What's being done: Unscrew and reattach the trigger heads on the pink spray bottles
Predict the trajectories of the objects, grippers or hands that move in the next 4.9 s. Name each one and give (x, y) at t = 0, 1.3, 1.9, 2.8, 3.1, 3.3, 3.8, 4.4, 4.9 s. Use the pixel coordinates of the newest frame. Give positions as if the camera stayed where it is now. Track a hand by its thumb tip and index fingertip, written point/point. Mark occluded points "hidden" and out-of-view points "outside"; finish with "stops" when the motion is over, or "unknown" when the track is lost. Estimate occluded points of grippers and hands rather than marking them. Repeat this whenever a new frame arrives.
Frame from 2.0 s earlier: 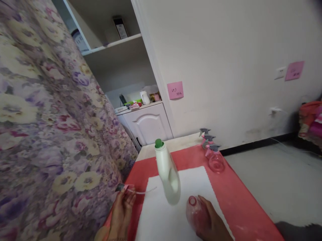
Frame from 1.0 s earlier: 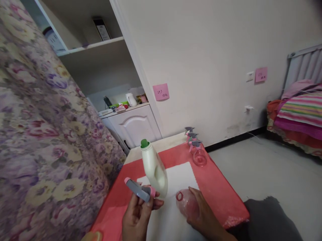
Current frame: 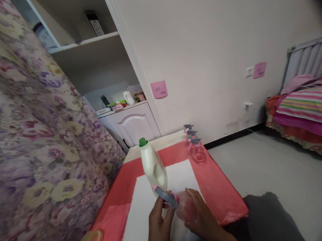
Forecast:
pink translucent spray bottle: (186, 208) (184, 206) (186, 207) (184, 212) (185, 213) (185, 217) (179, 214) (181, 215) (184, 215)
grey and pink trigger head: (167, 197) (162, 195) (160, 195) (160, 194) (160, 194) (163, 195) (156, 194) stops
left hand: (175, 203)/(172, 194) (174, 201)/(172, 198) (173, 200)/(171, 200) (169, 201)/(169, 202) (169, 201)/(169, 205) (170, 204)/(170, 211) (164, 200)/(165, 206) (164, 200)/(166, 206) (165, 202)/(167, 206)
right hand: (192, 222)/(187, 191) (191, 222)/(190, 193) (188, 221)/(189, 195) (191, 224)/(187, 201) (190, 220)/(187, 202) (193, 203)/(187, 213) (191, 213)/(185, 208) (190, 205)/(183, 219) (195, 196)/(185, 215)

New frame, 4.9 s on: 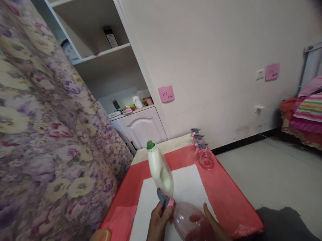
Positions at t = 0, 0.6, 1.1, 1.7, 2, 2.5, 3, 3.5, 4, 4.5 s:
pink translucent spray bottle: (190, 221) (192, 223) (189, 219) (191, 219) (189, 219) (189, 213) (194, 216) (194, 219) (193, 218) (191, 221)
left hand: (171, 206)/(173, 210) (173, 208)/(174, 215) (171, 209)/(174, 203) (173, 208)/(175, 206) (171, 209)/(174, 205) (171, 207)/(173, 204) (175, 210)/(175, 204) (174, 212)/(176, 205) (174, 208)/(175, 207) (174, 208)/(176, 208)
right hand: (202, 203)/(191, 221) (200, 204)/(189, 223) (199, 206)/(192, 218) (204, 207)/(194, 211) (204, 222)/(194, 213) (203, 203)/(195, 205) (202, 201)/(193, 210) (204, 200)/(192, 218) (203, 201)/(194, 223) (201, 209)/(192, 225)

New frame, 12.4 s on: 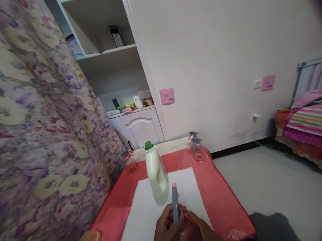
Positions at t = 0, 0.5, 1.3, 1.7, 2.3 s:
right hand: (186, 225)/(175, 213) (186, 228)/(176, 215) (185, 227)/(177, 213) outside/(178, 215) outside/(178, 214)

